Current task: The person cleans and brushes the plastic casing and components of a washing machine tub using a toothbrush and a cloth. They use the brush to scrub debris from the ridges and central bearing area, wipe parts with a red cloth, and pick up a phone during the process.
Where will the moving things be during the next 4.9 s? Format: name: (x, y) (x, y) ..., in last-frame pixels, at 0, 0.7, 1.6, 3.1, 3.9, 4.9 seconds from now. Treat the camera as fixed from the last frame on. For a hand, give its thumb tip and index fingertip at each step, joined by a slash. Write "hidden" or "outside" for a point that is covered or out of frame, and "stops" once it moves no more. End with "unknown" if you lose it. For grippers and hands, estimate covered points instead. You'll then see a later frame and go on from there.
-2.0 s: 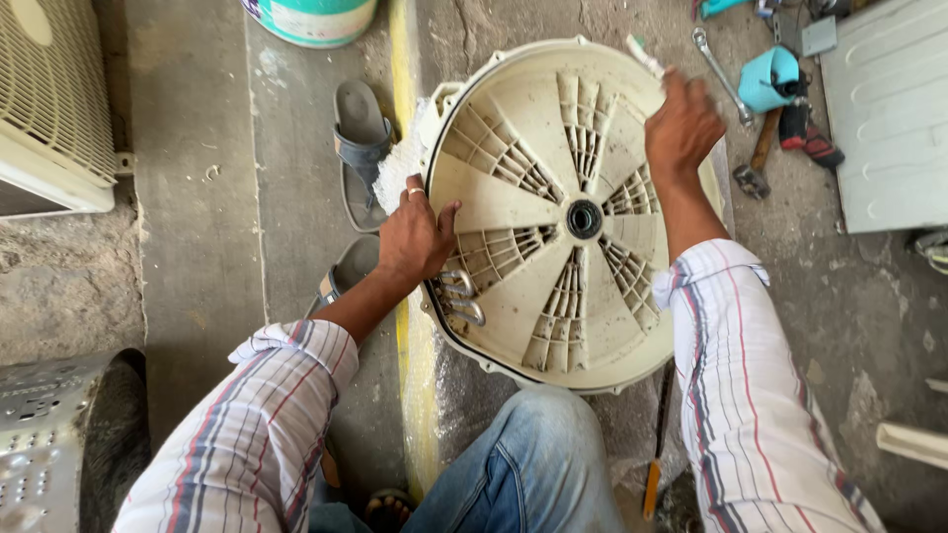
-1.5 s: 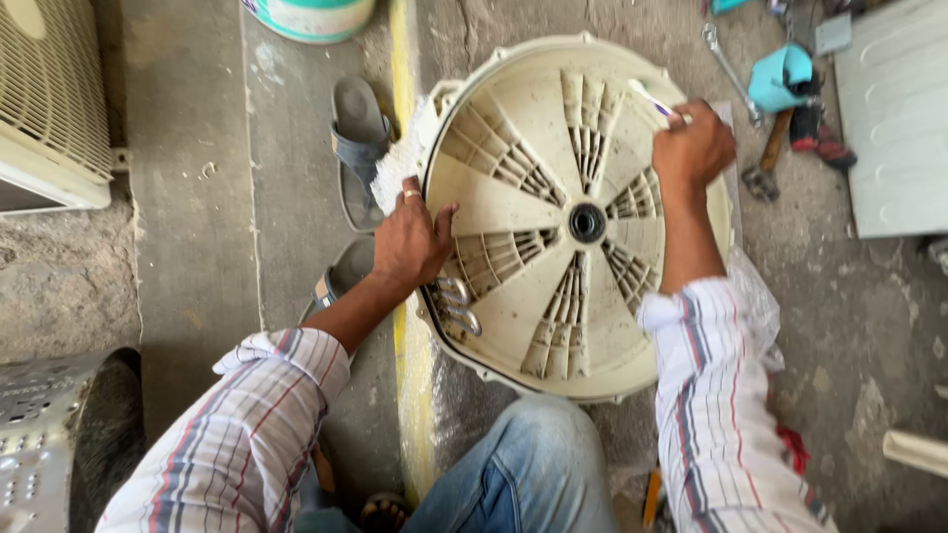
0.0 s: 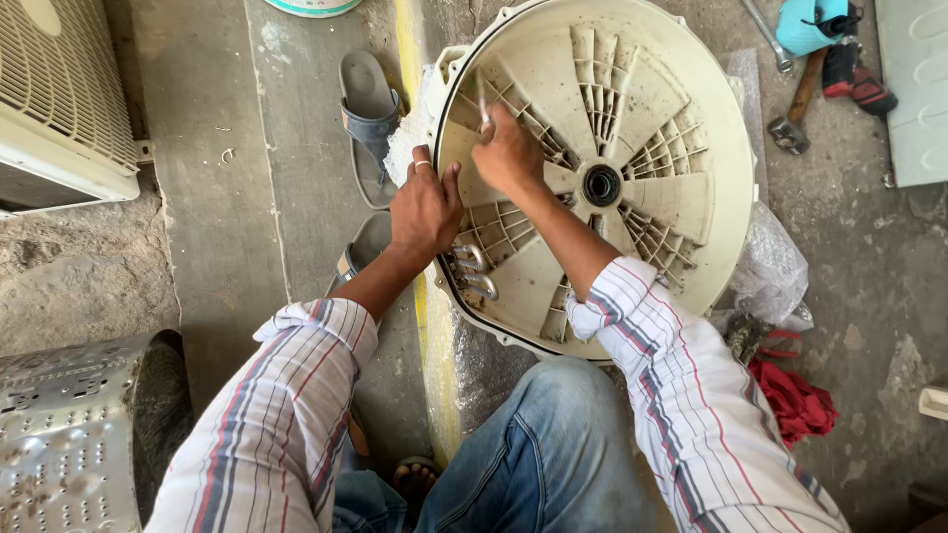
white and purple toothbrush: (483, 107) (539, 289) (518, 256) (479, 234) (496, 227) (582, 173)
left hand: (454, 168)/(427, 157) (450, 174)/(419, 156) (436, 172)/(407, 147) (440, 169)/(412, 140) (447, 159)/(434, 151) (448, 161)/(429, 162)
right hand: (495, 131)/(492, 114) (570, 303)/(568, 298) (548, 266)/(543, 265) (502, 246)/(495, 238) (534, 246)/(522, 237) (585, 195)/(590, 193)

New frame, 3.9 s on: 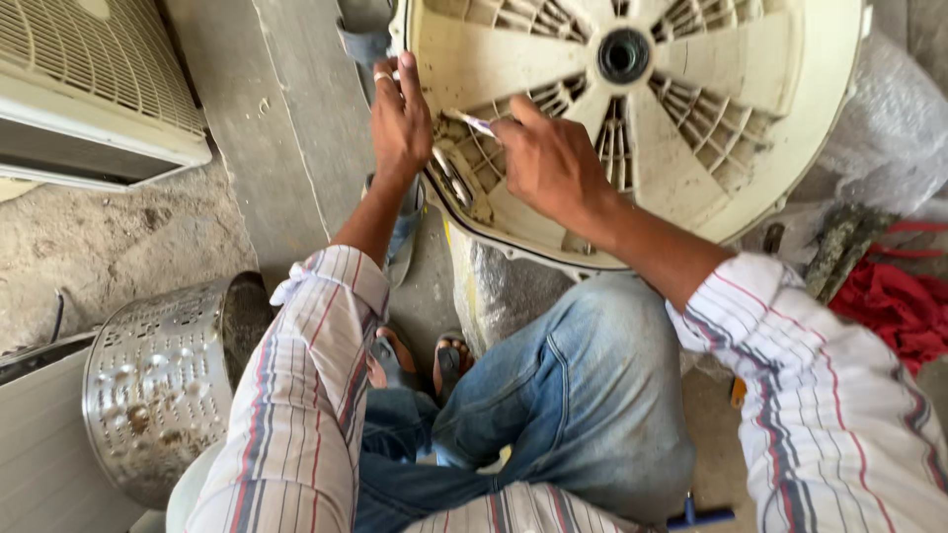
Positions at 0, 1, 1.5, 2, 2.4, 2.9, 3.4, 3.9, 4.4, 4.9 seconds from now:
white and purple toothbrush: (477, 124) (559, 32) (523, 69) (772, 132) outside outside outside outside (321, 65) outside
red cloth: (896, 308) (896, 308) (896, 308) (896, 308) (896, 308) outside outside (240, 11) outside outside
left hand: (404, 56)/(403, 52) (411, 58)/(407, 66) (409, 48)/(398, 52) (419, 51)/(390, 55) (440, 54)/(463, 37) (483, 34)/outside (806, 359)/(789, 312) unknown
right hand: (524, 139)/(512, 132) (568, 61)/(574, 57) (557, 101)/(567, 92) (789, 180)/(781, 171) outside outside outside (676, 171)/(654, 148) (415, 172)/(395, 137) (491, 136)/(473, 82)

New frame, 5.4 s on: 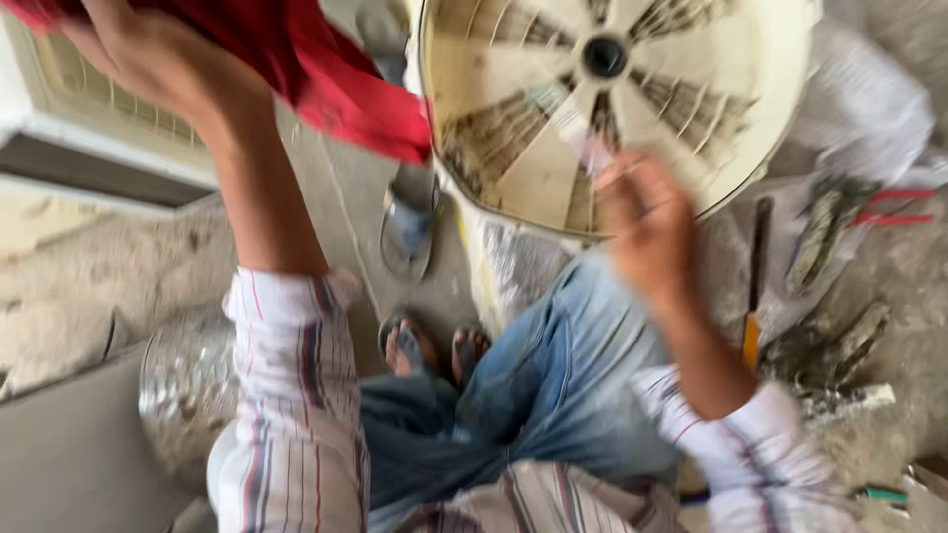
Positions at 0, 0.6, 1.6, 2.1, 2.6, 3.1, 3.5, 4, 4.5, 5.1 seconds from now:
white and purple toothbrush: (585, 141) (511, 221) (506, 204) (495, 205) (490, 192) (484, 179) (489, 191) (512, 170) (507, 169) (486, 167)
red cloth: (304, 59) (372, 127) (356, 176) (356, 179) (360, 182) (360, 187) (359, 187) (359, 192) (386, 112) (378, 115)
left hand: outside (406, 116)/(399, 133) (409, 98)/(405, 119) (406, 112)/(405, 130) (406, 115)/(403, 128) (406, 111)/(398, 121) (409, 118)/(404, 126) (418, 124)/(407, 129) (414, 102)/(401, 120) (406, 101)/(394, 116)
right hand: (600, 191)/(594, 178) (538, 220)/(545, 217) (538, 193)/(536, 192) (540, 193)/(526, 197) (504, 195)/(521, 192) (527, 169)/(520, 171) (515, 196)/(511, 187) (534, 179)/(533, 184) (539, 167)/(539, 161) (518, 180)/(516, 181)

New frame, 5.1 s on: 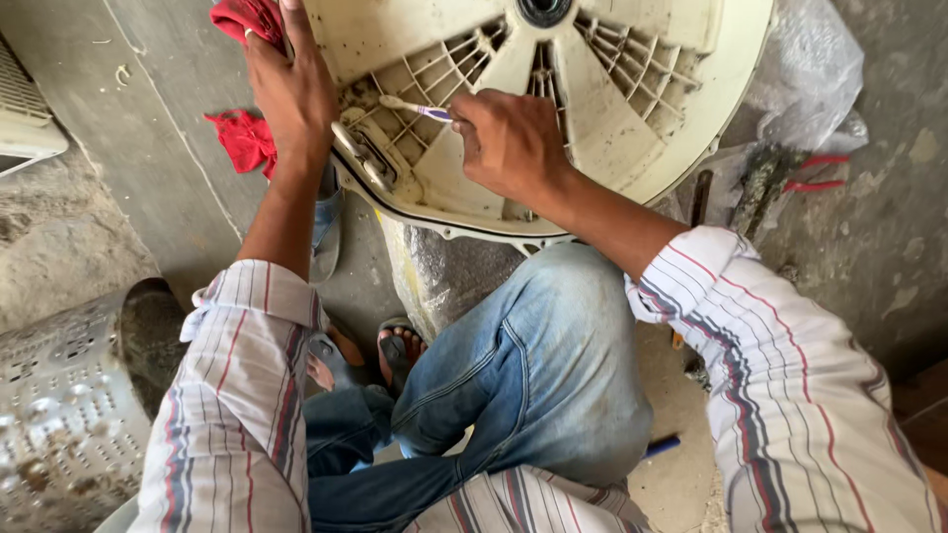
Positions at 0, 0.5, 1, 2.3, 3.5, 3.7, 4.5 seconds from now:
white and purple toothbrush: (427, 111) (437, 122) (416, 122) (398, 71) (399, 34) (396, 57) (473, 28)
red cloth: (246, 21) (241, 21) hidden (253, 12) outside outside (255, 2)
right hand: (471, 128)/(469, 129) (466, 132)/(465, 132) (459, 130)/(462, 114) (437, 50)/(436, 58) (428, 49)/(432, 42) (428, 71)/(436, 72) (504, 53)/(514, 34)

